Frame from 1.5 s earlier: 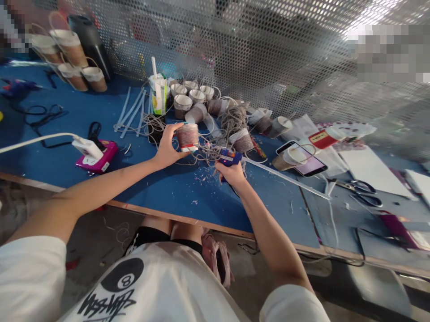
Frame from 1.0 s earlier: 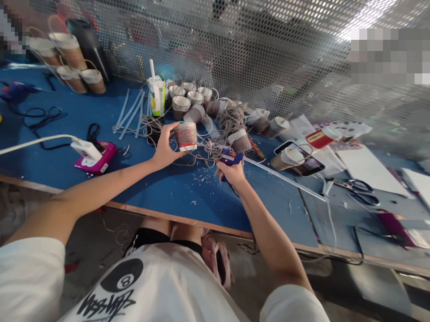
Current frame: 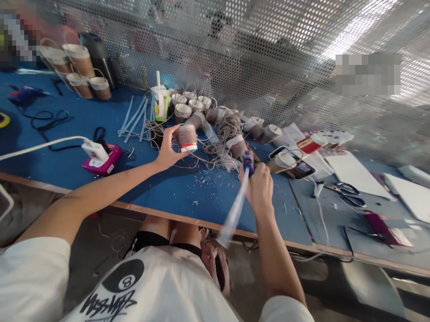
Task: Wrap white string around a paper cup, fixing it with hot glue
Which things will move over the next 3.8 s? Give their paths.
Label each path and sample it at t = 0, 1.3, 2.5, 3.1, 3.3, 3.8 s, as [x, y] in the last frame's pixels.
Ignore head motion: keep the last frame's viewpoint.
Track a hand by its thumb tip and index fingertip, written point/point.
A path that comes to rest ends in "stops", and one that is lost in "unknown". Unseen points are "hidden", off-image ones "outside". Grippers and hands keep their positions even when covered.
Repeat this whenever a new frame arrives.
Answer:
string-wrapped paper cup with red stripe: [187, 138] [192, 146] stops
blue hot glue gun: [248, 165] [251, 184] stops
loose length of white string: [197, 162] [208, 156] stops
left hand: [192, 152]/[180, 127] [194, 160]/[188, 134] [193, 161]/[186, 133] stops
right hand: [239, 168]/[247, 168] [214, 149]/[218, 148] [222, 147]/[212, 160] [225, 149]/[214, 160] [224, 150]/[214, 162] [229, 147]/[221, 158]

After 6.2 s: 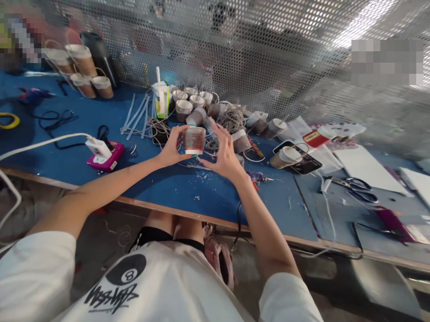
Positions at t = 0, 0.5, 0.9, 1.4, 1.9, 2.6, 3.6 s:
string-wrapped paper cup with red stripe: [195, 140] [190, 137] [185, 133] [187, 136] stops
blue hot glue gun: [254, 179] [254, 179] [254, 179] [252, 177] [244, 143] [226, 150] [232, 151]
loose length of white string: [205, 156] [202, 161] [209, 158] [208, 157] [197, 175] [195, 177] [196, 178]
left hand: [194, 157]/[189, 128] [193, 154]/[183, 127] [191, 147]/[178, 123] [192, 148]/[182, 123] [194, 149]/[184, 122] [194, 152]/[186, 124] [192, 152]/[182, 121]
right hand: [198, 157]/[208, 128] [201, 157]/[205, 136] [223, 155]/[239, 146] [244, 183]/[259, 183] [233, 143]/[233, 152] [208, 155]/[213, 158] [215, 159]/[220, 157]

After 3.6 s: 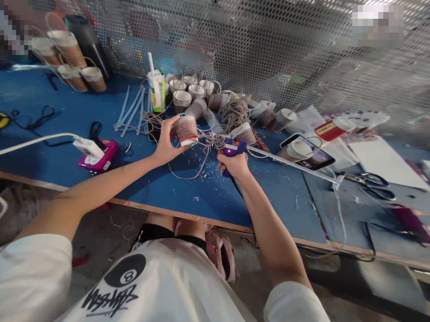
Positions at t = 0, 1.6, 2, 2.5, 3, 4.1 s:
blue hot glue gun: [232, 150] [237, 152] [236, 152] [236, 151] [230, 151] [240, 175]
right hand: [216, 156]/[221, 154] [218, 155]/[222, 159] [218, 156]/[223, 161] [217, 156]/[221, 159] [213, 158]/[219, 159] [193, 156]/[207, 148]

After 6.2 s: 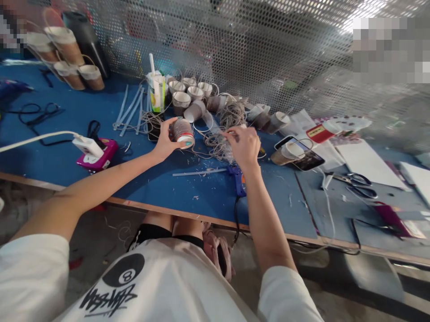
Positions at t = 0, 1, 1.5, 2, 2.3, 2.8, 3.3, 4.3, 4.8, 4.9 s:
loose length of white string: [212, 135] [203, 151] [203, 153] [201, 154] [200, 153] [204, 145] [208, 143] [205, 148] stops
left hand: [188, 144]/[176, 119] [188, 147]/[179, 122] [188, 146]/[179, 122] [189, 146]/[179, 120] [188, 147]/[179, 118] [188, 148]/[181, 121] [189, 149]/[184, 125] [188, 153]/[180, 121] [187, 153]/[177, 120] [187, 153]/[177, 120]

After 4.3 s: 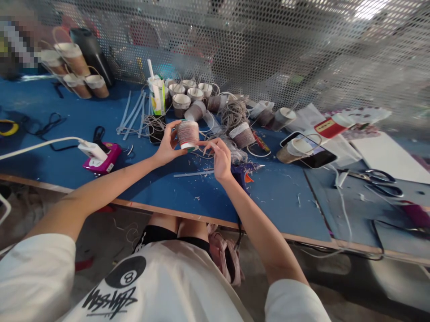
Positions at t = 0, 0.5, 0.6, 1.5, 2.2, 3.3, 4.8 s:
loose length of white string: [205, 148] [205, 150] [205, 151] [205, 152] [205, 153] [204, 161] [202, 157]

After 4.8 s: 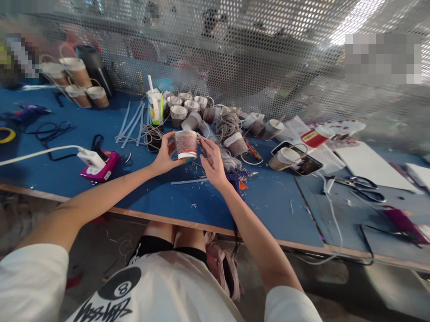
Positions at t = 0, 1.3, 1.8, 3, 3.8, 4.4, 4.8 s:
blue hot glue gun: [238, 179] [227, 150] [219, 156] [224, 156] [247, 175] [243, 177] [243, 177]
right hand: [200, 155]/[202, 139] [220, 146]/[219, 155] [201, 161]/[209, 167] [212, 164]/[217, 168] [244, 180]/[264, 170] [196, 158]/[200, 164] [206, 150]/[207, 163]

